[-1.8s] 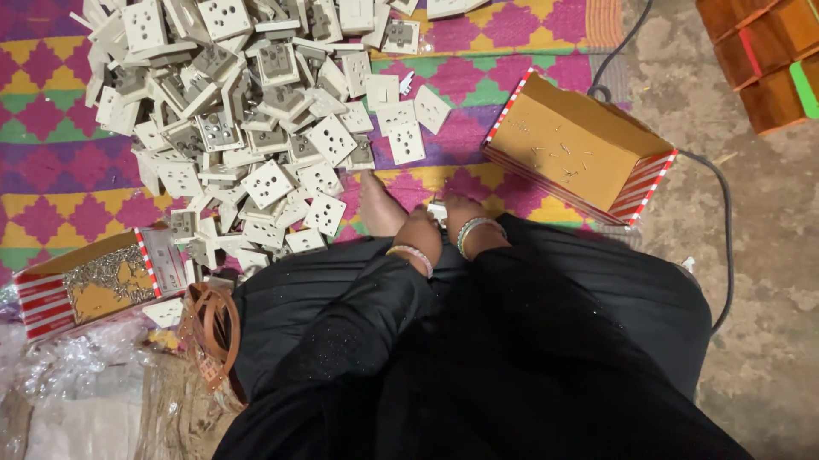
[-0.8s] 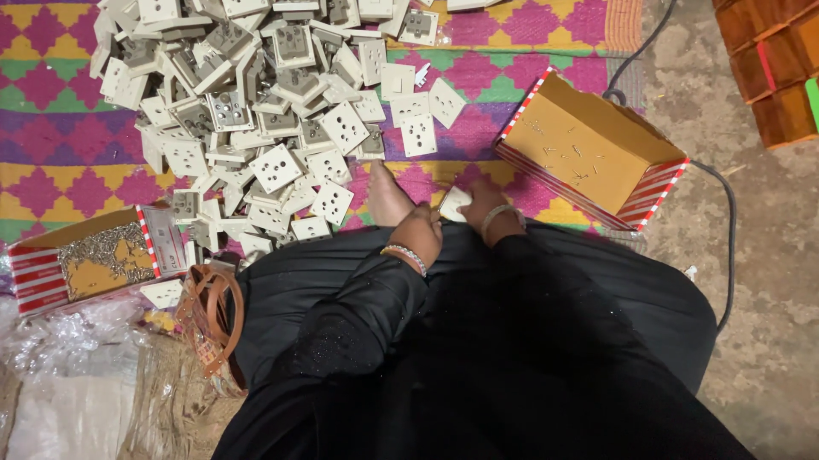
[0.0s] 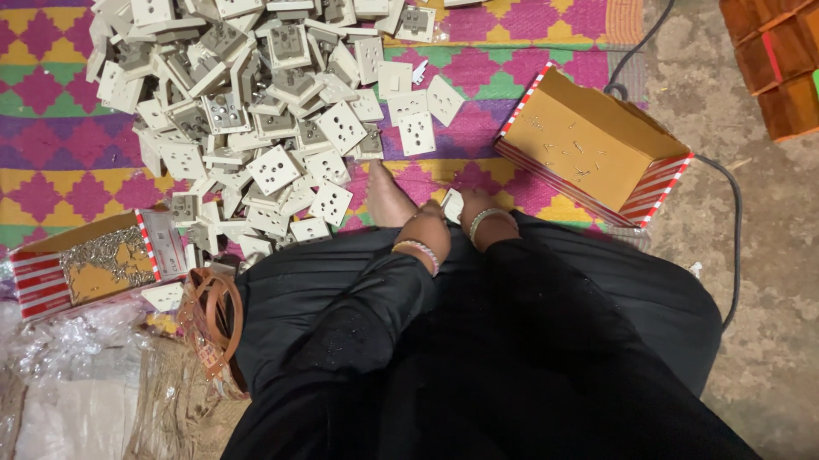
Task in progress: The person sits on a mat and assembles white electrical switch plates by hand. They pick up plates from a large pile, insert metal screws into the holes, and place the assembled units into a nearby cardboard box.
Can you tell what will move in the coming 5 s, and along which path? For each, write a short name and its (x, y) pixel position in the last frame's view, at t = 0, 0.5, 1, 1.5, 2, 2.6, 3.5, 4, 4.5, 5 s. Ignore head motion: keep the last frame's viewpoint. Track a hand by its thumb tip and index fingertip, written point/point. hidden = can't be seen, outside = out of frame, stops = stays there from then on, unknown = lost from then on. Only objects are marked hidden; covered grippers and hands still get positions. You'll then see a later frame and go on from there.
left hand: (437, 222)/(438, 216) (445, 212)/(442, 206) (445, 214)/(441, 212) (428, 222)/(424, 219) (431, 227)/(429, 222) (443, 219)/(441, 215) (441, 214)/(440, 211) (443, 208)/(436, 212) (417, 221)/(416, 219) (431, 224)/(431, 222)
right hand: (461, 216)/(462, 193) (458, 204)/(462, 199) (453, 211)/(464, 194) (454, 195)/(466, 184) (463, 212)/(468, 187) (454, 213)/(464, 205) (453, 213)/(460, 204) (451, 215)/(460, 202) (451, 212)/(462, 184) (460, 210)/(469, 193)

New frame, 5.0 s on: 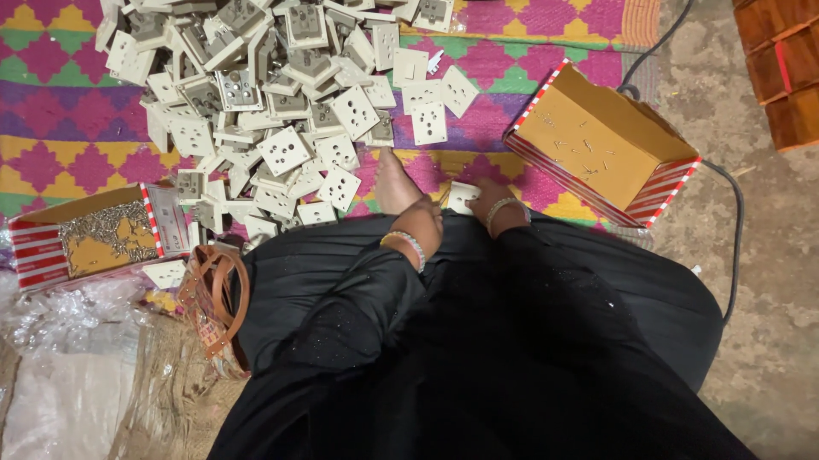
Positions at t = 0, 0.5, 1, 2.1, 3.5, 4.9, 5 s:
white socket plate: (462, 198) (464, 195) (461, 195) (518, 104) (506, 32) stops
small thin screwdriver: (440, 202) hidden hidden (414, 190) hidden hidden hidden
left hand: (440, 213)/(439, 212) (453, 203)/(453, 203) (458, 205)/(457, 204) (411, 201)/(410, 205) (417, 190)/(415, 202) (421, 184)/(423, 194) (425, 190)/(425, 194)
right hand: (467, 203)/(477, 186) (469, 202)/(470, 185) (462, 201)/(470, 185) (517, 119)/(512, 104) (417, 52)/(418, 40) (431, 26)/(433, 23) (436, 28)/(438, 24)

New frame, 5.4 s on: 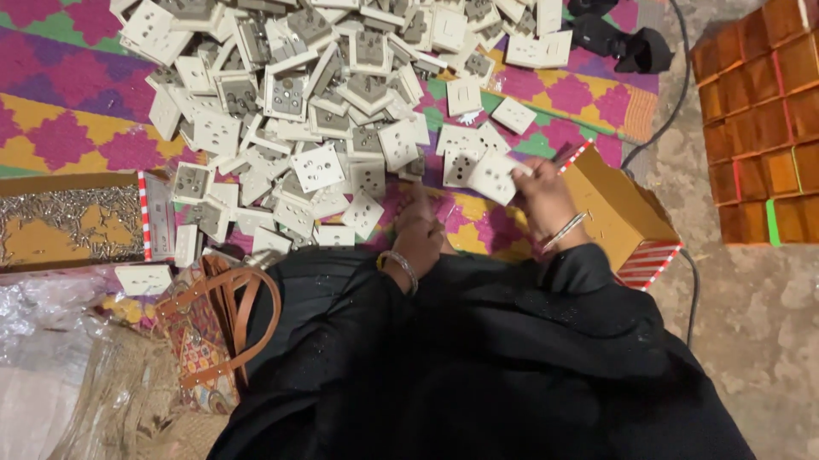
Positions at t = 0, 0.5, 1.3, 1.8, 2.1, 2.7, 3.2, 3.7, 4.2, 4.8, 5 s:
white socket plate: (496, 176) (486, 240) (479, 245) (482, 237) (484, 232) (478, 235) (474, 240) (497, 233) (508, 255) (545, 299) (779, 361)
small thin screwdriver: hidden (444, 220) hidden hidden hidden hidden hidden hidden hidden hidden (590, 310)
left hand: (440, 234)/(441, 230) (440, 234)/(433, 232) (465, 257)/(464, 252) (469, 254)/(470, 250) (481, 247)/(481, 244) (479, 234)/(454, 194) (487, 246)/(469, 201) (510, 253)/(503, 230) (534, 273)/(503, 220) (530, 315)/(512, 307) (565, 327)/(563, 334)
right hand: (518, 173)/(518, 171) (492, 248)/(498, 232) (484, 250)/(492, 241) (492, 244)/(497, 233) (477, 251)/(480, 242) (476, 235)/(477, 223) (473, 246)/(475, 240) (496, 248)/(507, 242) (533, 235)/(510, 229) (549, 307)/(562, 286) (810, 377)/(803, 335)

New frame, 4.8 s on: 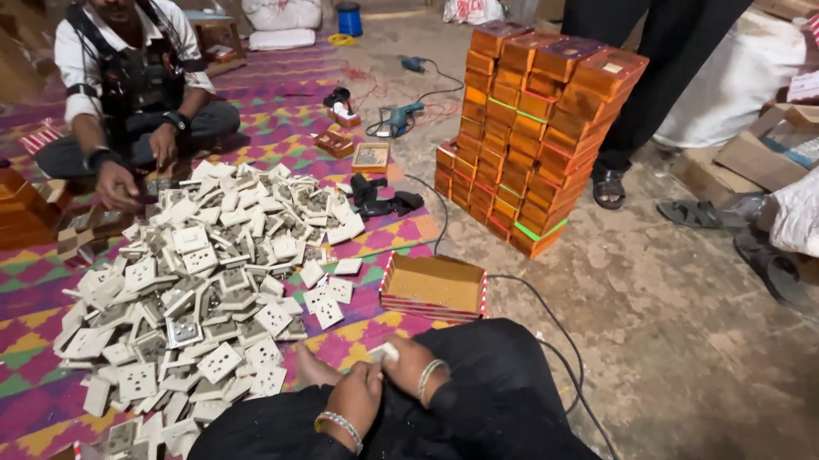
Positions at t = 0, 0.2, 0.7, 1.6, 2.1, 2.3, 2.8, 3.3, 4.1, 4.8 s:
white socket plate: (384, 354) (475, 283) (388, 323) (379, 349) (383, 356) (387, 353) (547, 226) (398, 311) (391, 340) (388, 372)
small thin screwdriver: hidden (366, 325) (346, 327) (365, 328) (369, 339) (363, 340) (361, 332) (363, 336) (370, 341) hidden
left hand: (377, 368)/(371, 375) (360, 343)/(370, 351) (349, 337)/(353, 349) (372, 345)/(367, 343) (378, 351)/(374, 352) (372, 350)/(371, 354) (370, 342)/(368, 347) (371, 345)/(370, 350) (374, 352)/(371, 353) (372, 371)/(371, 377)
right hand: (388, 356)/(390, 340) (486, 278)/(471, 265) (381, 318)/(379, 310) (379, 349)/(377, 337) (380, 362)/(379, 349) (381, 355)/(381, 341) (552, 225)/(557, 211) (395, 312)/(400, 293) (391, 350)/(388, 336) (391, 371)/(387, 357)

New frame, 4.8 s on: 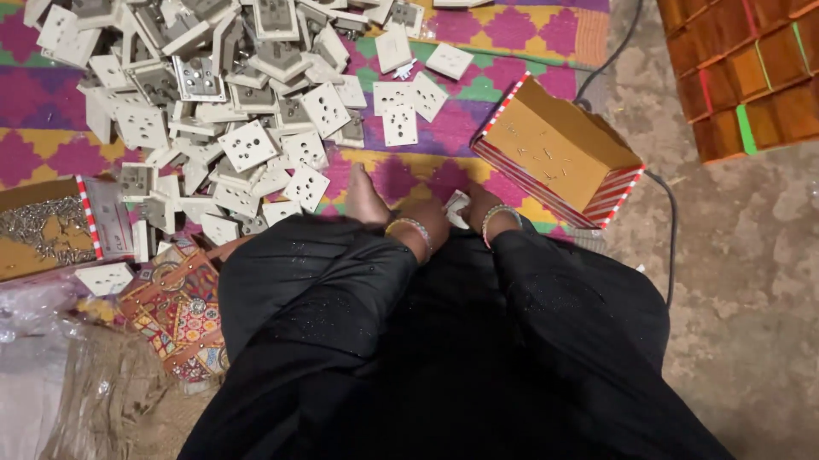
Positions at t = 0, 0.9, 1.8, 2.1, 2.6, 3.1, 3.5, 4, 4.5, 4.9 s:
left hand: (445, 217)/(438, 218) (457, 209)/(459, 201) (459, 227)/(455, 225) (416, 226)/(413, 226) (417, 225)/(415, 226) (432, 221)/(425, 219) (440, 221)/(431, 221) (437, 225)/(432, 222) (439, 224)/(428, 219) (441, 217)/(432, 214)
right hand: (461, 212)/(463, 189) (466, 211)/(471, 201) (461, 215)/(468, 207) (458, 209)/(451, 185) (454, 209)/(463, 198) (446, 218)/(455, 195) (446, 221)/(456, 206) stops

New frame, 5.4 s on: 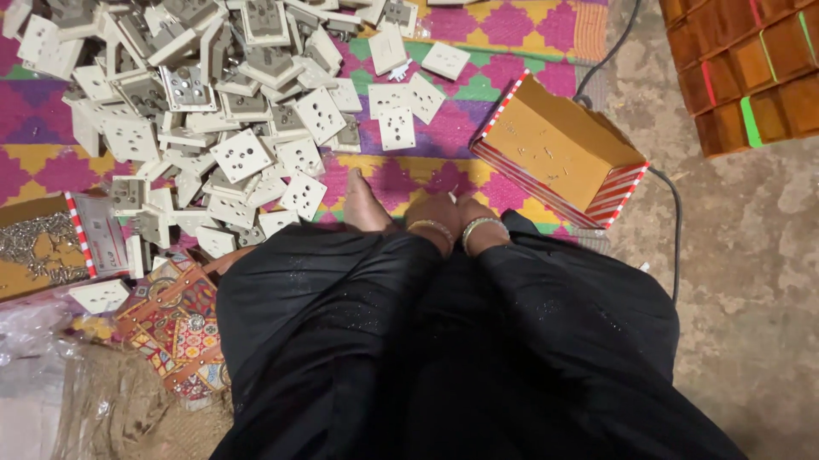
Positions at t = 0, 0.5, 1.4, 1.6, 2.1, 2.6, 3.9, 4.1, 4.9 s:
white socket plate: (453, 198) (441, 201) (453, 208) (453, 203) (452, 203) (447, 199) (444, 210) (446, 189) (434, 136)
left hand: (459, 197)/(446, 203) (449, 224)/(439, 224) (430, 227)/(428, 223) (438, 225)/(433, 221) (444, 223)/(435, 217) (449, 227)/(436, 216) (404, 222)/(401, 224) (375, 215)/(371, 214) (385, 219)/(381, 212)
right hand: (452, 216)/(459, 205) (447, 213)/(456, 206) (455, 206)/(468, 194) (453, 213)/(472, 190) (452, 219)/(463, 206) (452, 213)/(461, 200) (447, 210)/(460, 199) (458, 190)/(462, 181) (447, 133)/(443, 135)

